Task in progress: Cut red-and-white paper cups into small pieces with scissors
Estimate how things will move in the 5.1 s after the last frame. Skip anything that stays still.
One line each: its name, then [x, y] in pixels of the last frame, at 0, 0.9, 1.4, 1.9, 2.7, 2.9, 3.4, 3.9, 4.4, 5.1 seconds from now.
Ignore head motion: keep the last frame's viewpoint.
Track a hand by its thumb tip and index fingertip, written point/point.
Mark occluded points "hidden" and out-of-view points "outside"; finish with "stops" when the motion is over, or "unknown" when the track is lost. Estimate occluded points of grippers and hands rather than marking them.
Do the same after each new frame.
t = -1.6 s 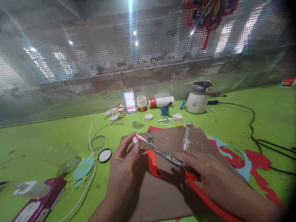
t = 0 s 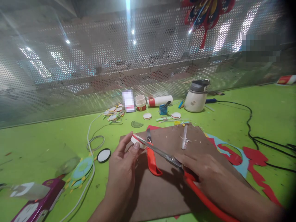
large scissors with red and yellow handles: [179, 165] [181, 163] [181, 163] [180, 162] [180, 163] [180, 163] [181, 164] [183, 150] [183, 143] [181, 145]
left hand: [141, 139]/[134, 133] [144, 142]/[136, 135] [138, 138]/[135, 133] [143, 140]/[138, 135] [144, 141]/[137, 135] [144, 142]/[136, 135] [144, 141]/[137, 135] [145, 143]/[136, 134] [147, 148]/[136, 132] [132, 139]/[141, 135]
right hand: [193, 173]/[173, 169] [193, 172]/[178, 170] [195, 172]/[175, 167] [193, 172]/[180, 170] [195, 172]/[178, 170] [197, 174]/[178, 169] [198, 176]/[174, 166] [190, 154]/[179, 149] [185, 145]/[182, 140] [180, 148]/[181, 143]

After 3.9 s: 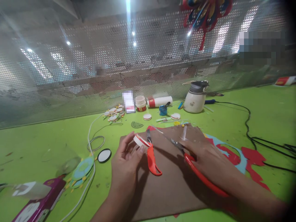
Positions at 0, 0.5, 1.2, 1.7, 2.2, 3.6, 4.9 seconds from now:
large scissors with red and yellow handles: [182, 150] [183, 144] [181, 145] [180, 143] [181, 139] [180, 164] [182, 158]
white paper cup base with red rim: [141, 141] [141, 141] [137, 143] [135, 139] [135, 137] [132, 138] [123, 137]
left hand: [145, 143]/[136, 134] [147, 148]/[136, 132] [133, 139]/[141, 135] [128, 137]/[136, 137] [132, 137]/[130, 128] [131, 140]/[131, 126] [120, 132]/[123, 128]
right hand: [189, 154]/[178, 149] [184, 145]/[181, 140] [179, 148]/[181, 143] [181, 143]/[176, 139] [176, 141]/[176, 133] [173, 176]/[175, 174] [173, 162]/[175, 162]

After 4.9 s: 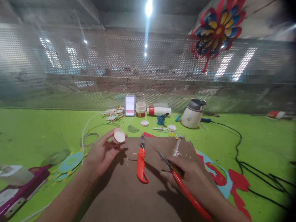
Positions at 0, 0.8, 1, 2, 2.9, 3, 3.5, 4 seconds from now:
white paper cup base with red rim: [119, 137] [132, 146] [132, 146] [128, 143] [123, 141] [124, 141] [128, 143] [134, 145]
white paper cup base with red rim: [145, 123] [145, 123] [145, 123] [145, 123] [142, 122] [142, 125] [159, 149] [158, 154]
left hand: [117, 132]/[121, 129] [134, 140]/[137, 141] [135, 141]/[136, 141] [132, 142]/[133, 139] [129, 136]/[128, 135] unknown
right hand: [162, 171]/[164, 172] [169, 167]/[172, 161] [171, 171]/[171, 165] [169, 126]/[171, 122] [137, 122]/[138, 120] [140, 123]/[138, 121] [168, 155]/[149, 135] [156, 168]/[151, 141]

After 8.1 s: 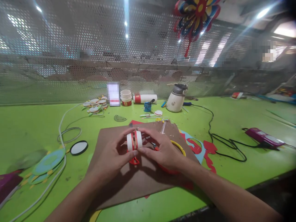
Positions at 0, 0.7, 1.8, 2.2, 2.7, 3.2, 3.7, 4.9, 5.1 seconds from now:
large scissors with red and yellow handles: [158, 149] [158, 149] [158, 149] [158, 149] [158, 149] [156, 145] [155, 140] [157, 138] [158, 138]
white paper cup base with red rim: [131, 142] [123, 137] [121, 136] [118, 133] [123, 130] [122, 130] [116, 127] [126, 131] [126, 131]
white paper cup base with red rim: [139, 140] [143, 135] [141, 129] [132, 115] stops
left hand: [141, 148]/[137, 129] [135, 140]/[131, 126] [119, 127]/[124, 132] [118, 129]/[117, 123] [121, 131]/[121, 120] [123, 132]/[120, 120] [117, 127]/[114, 120] [129, 132]/[125, 125] [127, 132]/[125, 126]
right hand: [139, 150]/[135, 130] [149, 130]/[139, 127] [137, 125]/[136, 124] [125, 110]/[127, 109] [142, 126]/[143, 122] [167, 154]/[155, 144] [162, 146]/[158, 141] [159, 160]/[153, 150] [162, 159]/[153, 147]

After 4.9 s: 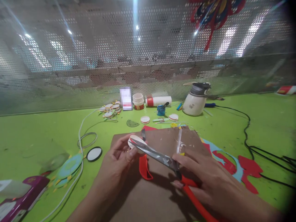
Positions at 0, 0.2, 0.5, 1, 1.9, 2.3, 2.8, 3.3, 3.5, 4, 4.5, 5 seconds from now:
large scissors with red and yellow handles: [176, 166] [177, 167] [179, 166] [179, 164] [179, 165] [180, 162] [180, 156] [179, 161] [179, 163] stops
white paper cup base with red rim: [137, 143] [137, 143] [136, 143] [136, 142] [134, 143] [133, 143] [130, 141] [134, 144] stops
left hand: [140, 145]/[136, 135] [139, 145]/[137, 137] [136, 143]/[136, 136] [136, 143]/[138, 136] [135, 142]/[136, 136] [132, 142]/[133, 136] [124, 139]/[130, 137] [130, 141]/[133, 141] [129, 141]/[133, 139] [129, 143]/[134, 138] [129, 143]/[135, 137] [132, 143]/[135, 141]
right hand: [177, 180]/[169, 165] [180, 179]/[169, 162] [183, 178]/[172, 163] [181, 176]/[171, 163] [177, 177]/[174, 166] [179, 171]/[174, 161] [175, 169]/[174, 160] [176, 178]/[175, 165] [177, 178]/[174, 166] [179, 177]/[173, 163] [180, 174]/[175, 165] [180, 176]/[173, 161]

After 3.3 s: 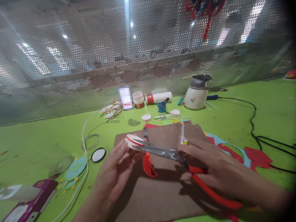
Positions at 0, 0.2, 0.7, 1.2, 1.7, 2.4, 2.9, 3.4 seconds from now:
left hand: [131, 140]/[134, 139] [130, 140]/[134, 138] [131, 142]/[135, 137] [130, 142]/[136, 136] [133, 142]/[136, 139] [134, 142]/[139, 137] [138, 143]/[139, 136] [138, 143]/[138, 136]

